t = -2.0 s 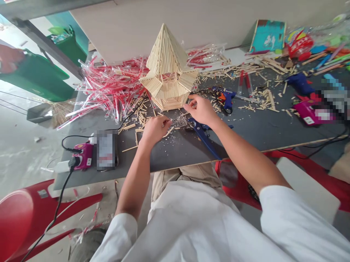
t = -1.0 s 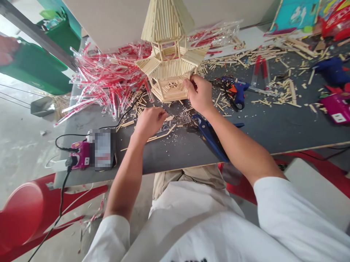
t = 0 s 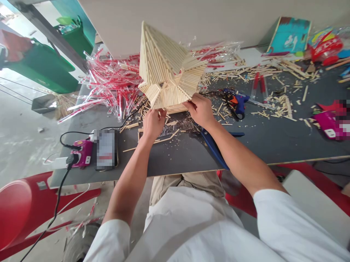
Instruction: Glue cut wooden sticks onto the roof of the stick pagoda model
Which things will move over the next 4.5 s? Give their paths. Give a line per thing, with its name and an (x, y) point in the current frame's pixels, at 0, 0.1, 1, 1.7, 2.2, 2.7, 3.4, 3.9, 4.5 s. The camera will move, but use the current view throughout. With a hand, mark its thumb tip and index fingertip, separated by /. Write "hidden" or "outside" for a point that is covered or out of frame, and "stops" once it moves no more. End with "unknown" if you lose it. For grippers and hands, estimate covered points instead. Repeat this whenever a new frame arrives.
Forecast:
wooden stick pagoda model: (170, 73) (167, 74) (172, 61) (154, 62) (135, 67) (137, 61) (115, 52) (125, 51) (108, 59)
left hand: (165, 111)/(164, 113) (164, 110)/(163, 117) (158, 113)/(159, 106) (152, 104)/(153, 103) (145, 103)/(145, 101) (147, 102)/(147, 99) (142, 101)/(142, 102) (146, 102)/(146, 106) (139, 102)/(140, 104)
right hand: (185, 101)/(186, 106) (183, 103)/(184, 106) (195, 98)/(187, 97) (174, 92)/(177, 98) (187, 104)/(185, 104) (190, 100)/(188, 101) (192, 100)/(190, 100) (191, 100)/(188, 101) (181, 96)/(178, 96)

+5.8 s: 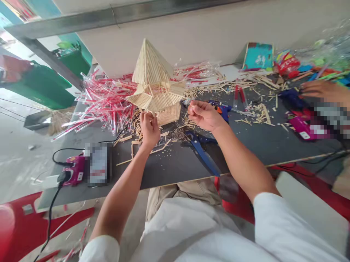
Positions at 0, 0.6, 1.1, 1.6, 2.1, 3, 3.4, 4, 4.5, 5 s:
left hand: (154, 117)/(154, 120) (158, 122)/(157, 123) (152, 122)/(154, 121) (160, 102)/(161, 96) (159, 104)/(161, 102) (155, 103)/(154, 95) (155, 103)/(154, 93) (154, 101)/(156, 92) stops
right hand: (195, 108)/(192, 105) (175, 131)/(173, 130) (171, 119)/(170, 118) (156, 93)/(169, 92) (154, 106)/(166, 100) (153, 98)/(157, 101) (154, 96)/(157, 101) (154, 96)/(158, 101) (153, 94)/(156, 100) (156, 95)/(157, 99)

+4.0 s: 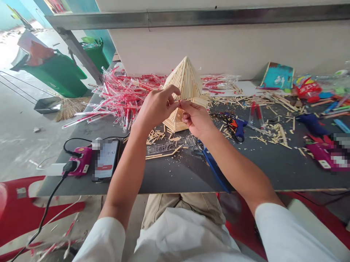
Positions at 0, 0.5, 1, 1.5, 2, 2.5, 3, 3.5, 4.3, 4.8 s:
blue cutting pliers: (212, 162) (212, 162) (212, 162) (212, 162) (212, 162) (212, 162) (212, 162) (209, 152) (191, 147) (191, 146)
short wooden stick: (179, 101) hidden hidden hidden hidden (187, 128) (183, 134) (184, 133) (181, 130) (178, 130)
left hand: (176, 105)/(181, 96) (176, 102)/(179, 96) (176, 103)/(179, 96) (177, 105)/(180, 96) (176, 104)/(180, 96) (185, 130)/(188, 129) (184, 137)/(184, 136) (186, 138)/(186, 137) (179, 136)/(185, 135) (180, 136)/(186, 137)
right hand: (178, 100)/(179, 105) (178, 98)/(178, 104) (179, 99)/(179, 104) (179, 100)/(180, 104) (178, 99)/(178, 107) (187, 127)/(185, 131) (206, 166)/(217, 143) (214, 159)/(208, 161) (193, 157)/(191, 155) (194, 158)/(190, 155)

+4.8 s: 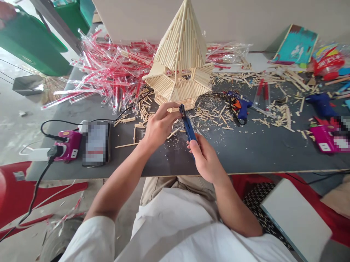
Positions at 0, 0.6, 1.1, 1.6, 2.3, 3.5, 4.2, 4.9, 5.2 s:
short wooden stick: (174, 110) (180, 115) hidden hidden hidden hidden hidden hidden hidden
left hand: (176, 117)/(183, 118) (174, 115)/(182, 119) (182, 118)/(181, 118) (180, 117)/(181, 118) (180, 117)/(181, 117) (184, 117)/(184, 117) (183, 117)/(183, 117) (184, 116)/(183, 117) (182, 115)/(179, 115)
right hand: (191, 142)/(187, 139) (190, 142)/(188, 138) (190, 143)/(188, 138) (190, 143)/(188, 139) (190, 140)/(187, 143) (192, 140)/(188, 145) (190, 139)/(189, 145) (188, 138)/(188, 144) (193, 140)/(195, 145)

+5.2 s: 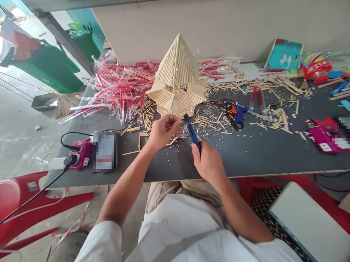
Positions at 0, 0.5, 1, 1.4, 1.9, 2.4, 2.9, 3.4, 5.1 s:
blue cutting pliers: (193, 135) (194, 144) (196, 146) stops
short wooden stick: hidden hidden (178, 101) (181, 88) (181, 90) (179, 90) (174, 88) (174, 86) hidden
left hand: (181, 123)/(179, 123) (182, 124)/(178, 125) (182, 107)/(173, 103) (181, 97)/(175, 85) (182, 88)/(174, 80) (179, 91)/(172, 80) (171, 81)/(164, 81) (174, 88)/(163, 85) (169, 122)/(171, 121)
right hand: (193, 145)/(196, 150) (193, 154)/(207, 141) (184, 97)/(178, 102) (184, 90)/(181, 94) (180, 90)/(181, 86) (180, 93)/(179, 92) (177, 86)/(174, 86) (175, 85)/(172, 86) (232, 120)/(237, 118)

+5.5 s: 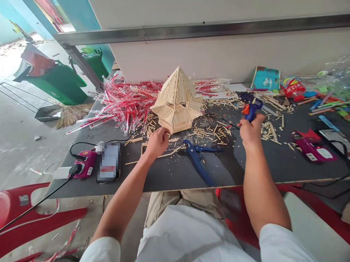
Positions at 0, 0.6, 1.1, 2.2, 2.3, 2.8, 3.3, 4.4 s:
blue hot glue gun with orange trigger: (233, 108) (233, 45) (215, 69) (201, 79) (200, 78) (201, 78) (202, 78) (238, 119)
left hand: (165, 135)/(170, 135) (165, 129)/(167, 127) (169, 131)/(170, 131) (172, 132)/(171, 132) stops

